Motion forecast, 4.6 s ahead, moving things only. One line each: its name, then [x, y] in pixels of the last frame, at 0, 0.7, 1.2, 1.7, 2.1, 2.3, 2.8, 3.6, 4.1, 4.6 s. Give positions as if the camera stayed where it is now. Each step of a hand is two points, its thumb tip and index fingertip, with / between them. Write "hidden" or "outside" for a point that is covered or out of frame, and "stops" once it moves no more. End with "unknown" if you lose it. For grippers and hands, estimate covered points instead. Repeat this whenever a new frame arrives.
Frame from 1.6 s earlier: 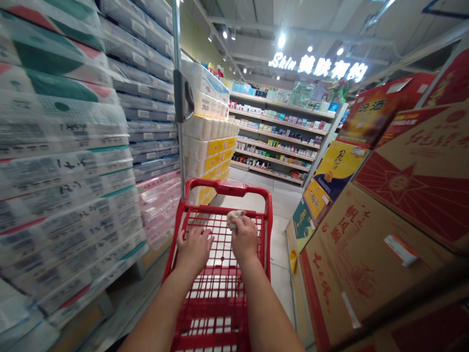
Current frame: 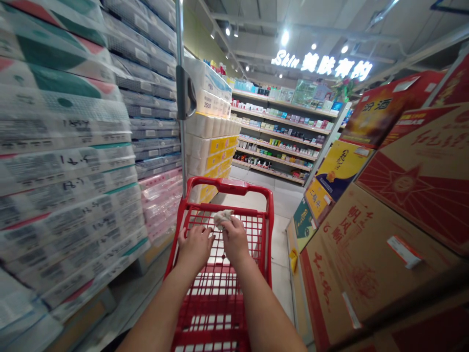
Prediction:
crumpled white cloth: [222, 218] [228, 217] [218, 222] [232, 216] [217, 220] [220, 222] [219, 227] [230, 225] [224, 226] [242, 216]
right hand: [224, 229]/[216, 223] [227, 229]/[220, 220] [224, 234]/[215, 226] [231, 230]/[226, 218] [221, 233]/[217, 218] [223, 234]/[216, 222] [225, 232]/[217, 229] [231, 234]/[225, 228] [233, 230]/[225, 226] [237, 229]/[238, 215]

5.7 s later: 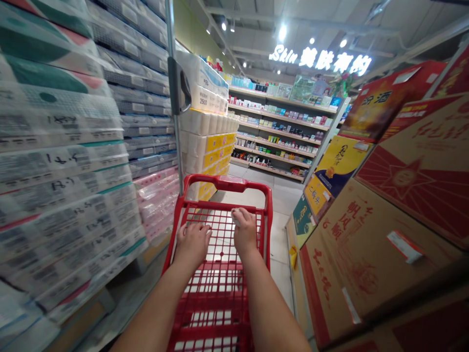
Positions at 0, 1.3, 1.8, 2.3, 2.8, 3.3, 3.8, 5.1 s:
crumpled white cloth: [237, 216] [226, 247] [229, 237] [230, 238] [213, 251] [212, 254] [219, 247] [238, 233]
left hand: [210, 231]/[211, 228] [214, 235]/[215, 229] [213, 241]/[213, 229] [213, 257]/[206, 255] [200, 270]/[208, 258] [202, 271]/[207, 260] [202, 265]/[210, 254] [195, 267]/[205, 253]
right hand: [240, 224]/[229, 213] [232, 257]/[223, 243] [234, 249]/[223, 234] [233, 247]/[224, 232] [208, 267]/[205, 252] [214, 268]/[206, 254] [213, 258]/[212, 245] [233, 248]/[230, 228]

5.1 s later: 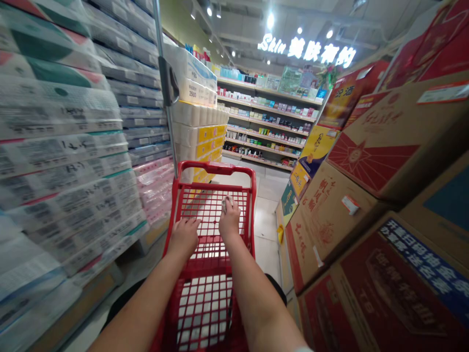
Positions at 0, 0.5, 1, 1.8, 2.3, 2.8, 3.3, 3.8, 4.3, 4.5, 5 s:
crumpled white cloth: [226, 203] [205, 205] [217, 222] [221, 219] [221, 218] [207, 224] [205, 226] [215, 222] [215, 222] [225, 218] [218, 221]
right hand: [223, 214]/[219, 200] [206, 215]/[199, 207] [218, 231]/[213, 219] [221, 228]/[217, 216] [220, 229]/[216, 214] [210, 235]/[203, 220] [212, 236]/[202, 223] [215, 233]/[208, 222] [218, 232]/[211, 221] [222, 230]/[219, 216] [219, 233]/[211, 220]

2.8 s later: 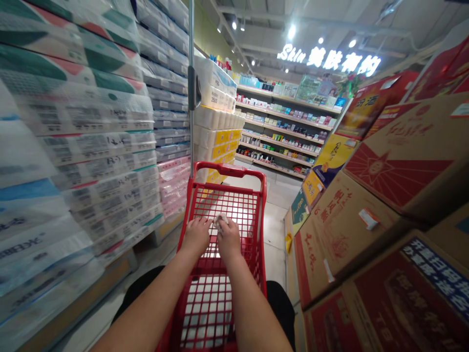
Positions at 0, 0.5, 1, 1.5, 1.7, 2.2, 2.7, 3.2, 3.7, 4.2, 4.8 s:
crumpled white cloth: [221, 222] [219, 224] [228, 221] [227, 220] [237, 218] [231, 220] [227, 222] [224, 225] [212, 229] [212, 232] [205, 238]
left hand: [206, 230]/[213, 223] [205, 229]/[212, 222] [204, 230]/[211, 222] [204, 231]/[210, 221] [204, 231]/[209, 222] [204, 231]/[210, 222] [205, 230]/[210, 225] [203, 231]/[210, 224] [206, 228]/[209, 226] [193, 248]/[204, 231] [188, 247]/[200, 229]
right hand: [222, 233]/[217, 218] [224, 233]/[215, 220] [227, 231]/[221, 220] [230, 231]/[224, 219] [234, 229]/[232, 216] [231, 231]/[225, 218] unknown

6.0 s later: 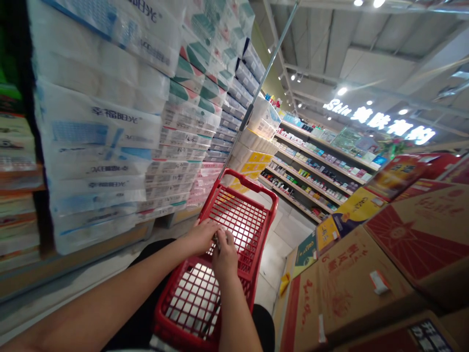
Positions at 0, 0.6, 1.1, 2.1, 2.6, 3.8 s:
crumpled white cloth: [219, 238] [217, 237] [222, 240] [238, 236] [233, 235] [239, 238]
left hand: [210, 239]/[222, 229] [204, 250]/[215, 235] [203, 249]/[214, 236] [208, 246]/[220, 236] [206, 248]/[221, 238] [204, 249]/[220, 238]
right hand: [220, 247]/[217, 228] [217, 245]/[215, 230] [226, 245]/[225, 229] [238, 244]/[234, 230] [236, 245]/[232, 231] [239, 247]/[236, 232]

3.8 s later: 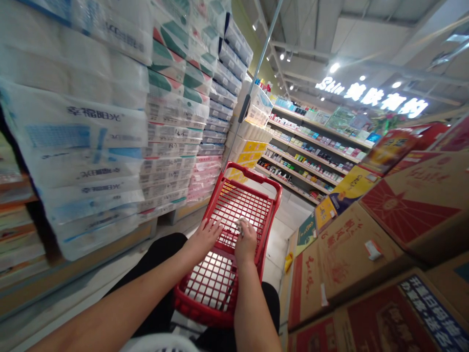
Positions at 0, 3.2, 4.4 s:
right hand: [242, 234]/[237, 221] [237, 222]/[245, 214] [243, 237]/[244, 223]

